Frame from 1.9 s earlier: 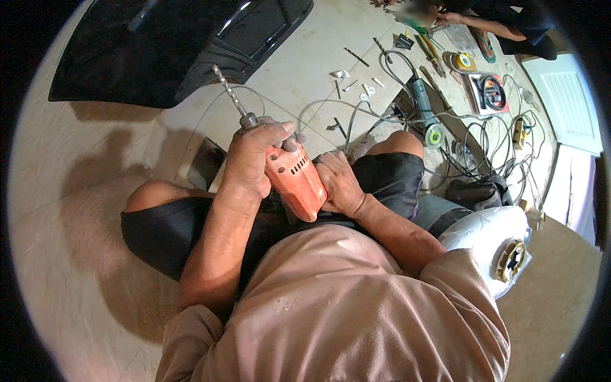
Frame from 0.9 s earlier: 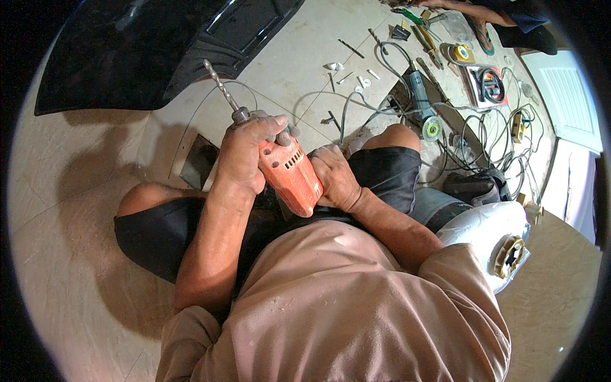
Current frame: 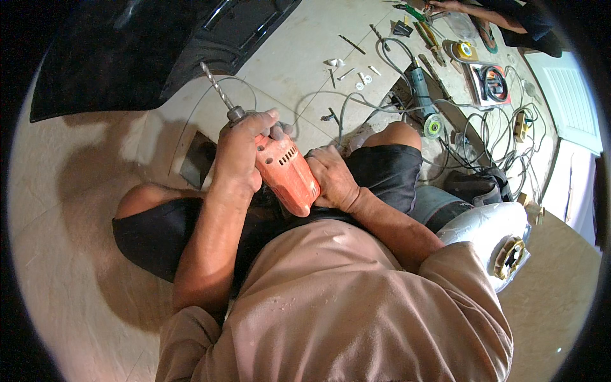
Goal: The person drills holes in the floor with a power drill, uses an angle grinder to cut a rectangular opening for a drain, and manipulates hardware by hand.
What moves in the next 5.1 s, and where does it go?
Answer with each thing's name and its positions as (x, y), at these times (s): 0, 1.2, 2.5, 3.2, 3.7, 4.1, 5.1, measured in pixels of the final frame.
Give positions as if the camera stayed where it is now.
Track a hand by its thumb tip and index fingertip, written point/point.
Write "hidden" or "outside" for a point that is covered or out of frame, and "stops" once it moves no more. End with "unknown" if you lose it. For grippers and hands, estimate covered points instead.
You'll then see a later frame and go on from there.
orange power drill: (282, 168) (290, 186) (289, 199) (290, 200) (278, 171) (300, 138) (340, 84)
small metal chuck key: (331, 116) (308, 131) (270, 145) (318, 103) (339, 87) (352, 81) (352, 81)
left hand: (272, 114)/(268, 126) (286, 139)/(300, 143) (256, 145)/(281, 147) (260, 138)/(282, 141) (243, 124)/(267, 133) (269, 99)/(288, 105) (232, 204)/(217, 203)
right hand: (306, 189)/(305, 169) (311, 129)/(313, 123) (270, 145)/(278, 138) (277, 130)/(288, 126) (334, 92)/(337, 90) (326, 116)/(327, 123) (342, 106)/(338, 103)

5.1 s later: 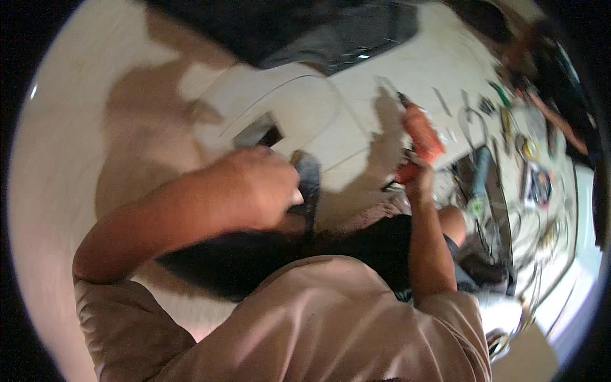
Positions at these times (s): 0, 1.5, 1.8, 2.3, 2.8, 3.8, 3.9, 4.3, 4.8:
orange power drill: (421, 136) (436, 92) stops
blue-grey angle grinder with green disc: (479, 178) (480, 171) (475, 177) (510, 213) (451, 154) (269, 132) (262, 141) (229, 129) (228, 123)
left hand: (294, 200)/(277, 192) (273, 197)/(276, 171) (275, 197)/(276, 168) (299, 207)/(309, 173) (286, 178)/(296, 158) (310, 173)/(314, 157) (303, 169)/(302, 148) (264, 144)/(255, 126) (254, 146)/(255, 134)
right hand: (413, 155)/(409, 150) (468, 173)/(486, 169) (463, 182)/(480, 169) (496, 236)/(495, 225) (448, 188)/(448, 176) (295, 162)/(283, 149) (284, 158)/(286, 132) (313, 184)/(310, 157) (237, 144)/(248, 113)

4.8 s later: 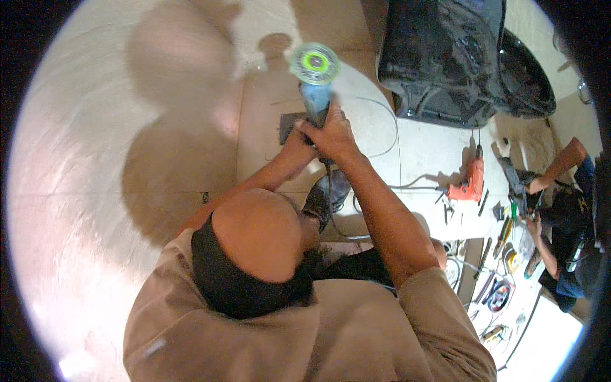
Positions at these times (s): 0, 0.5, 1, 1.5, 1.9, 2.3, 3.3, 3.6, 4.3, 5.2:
blue-grey angle grinder with green disc: (316, 98) (315, 97) (315, 95) (323, 103) (310, 117) (305, 125) (318, 127) stops
left hand: (325, 134)/(326, 124) (319, 141)/(321, 108) (321, 138)/(322, 111) (315, 146)/(316, 126) (305, 122)/(312, 129) (308, 131)/(313, 133) (330, 131)/(332, 130) (332, 133)/(334, 132) (330, 133)/(333, 133) (332, 136)/(335, 139)
right hand: (305, 121)/(328, 101) (313, 82)/(305, 94) (314, 90)/(308, 98) (317, 104)/(319, 111) (299, 138)/(314, 128) (314, 151)/(325, 133) (340, 138)/(339, 123) stops

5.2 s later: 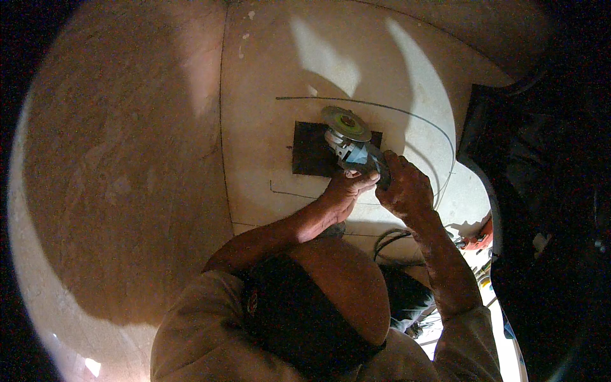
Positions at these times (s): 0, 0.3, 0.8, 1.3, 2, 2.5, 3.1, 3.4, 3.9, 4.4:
blue-grey angle grinder with green disc: (356, 153) (356, 153) (328, 146) (318, 132) (321, 126) (321, 125) (322, 125) (322, 125) (313, 163) (320, 204)
left hand: (376, 174)/(374, 164) (374, 177)/(372, 167) (330, 166)/(332, 159) (314, 143)/(318, 143) (318, 137)/(319, 137) (320, 137)/(321, 137) (320, 136)/(321, 134) (320, 135)/(320, 136) (307, 175)/(311, 169) (318, 219)/(314, 212)
right hand: (385, 186)/(389, 158) (384, 186)/(387, 161) (312, 193)/(340, 162) (292, 171)/(327, 153) (290, 163)/(323, 150) (293, 162)/(326, 148) (295, 161)/(325, 151) (294, 163)/(326, 149) (300, 210)/(327, 185) (301, 242)/(329, 223)

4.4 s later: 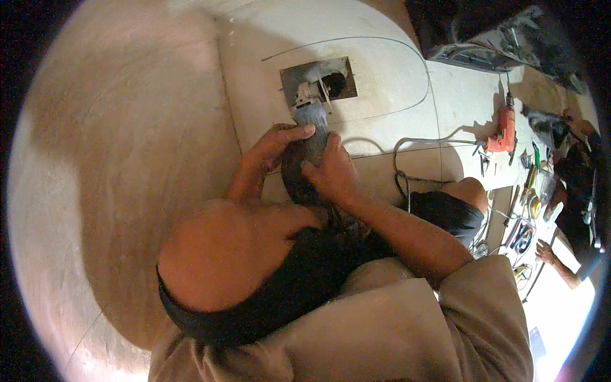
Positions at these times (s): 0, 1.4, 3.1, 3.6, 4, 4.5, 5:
blue-grey angle grinder with green disc: (311, 122) (311, 135) (314, 136) (308, 133) (349, 144) (359, 144) (357, 145)
left hand: (311, 130)/(313, 140) (306, 141)/(314, 145) (309, 142)/(315, 145) (306, 139)/(316, 141) (333, 156)/(350, 164) (341, 177)/(357, 161) unknown
right hand: (306, 165)/(328, 141) (302, 176)/(325, 158) (304, 175)/(327, 157) (315, 173)/(332, 148) (377, 163)/(370, 137) (390, 154)/(377, 132) (389, 155)/(376, 131)

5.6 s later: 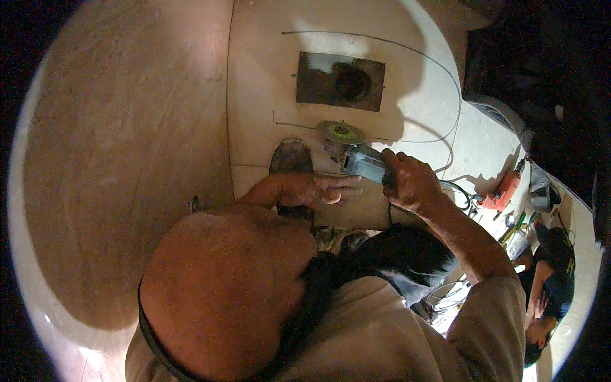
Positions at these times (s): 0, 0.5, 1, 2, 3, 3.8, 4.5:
blue-grey angle grinder with green disc: (364, 162) (364, 163) (365, 163) (325, 167) (463, 201) (494, 238) (463, 293)
right hand: (392, 185)/(387, 157) (391, 186)/(388, 158) (391, 184)/(387, 156) (335, 204)/(347, 173) (453, 199)/(439, 190) (484, 224)/(483, 235) (459, 277)/(453, 294)

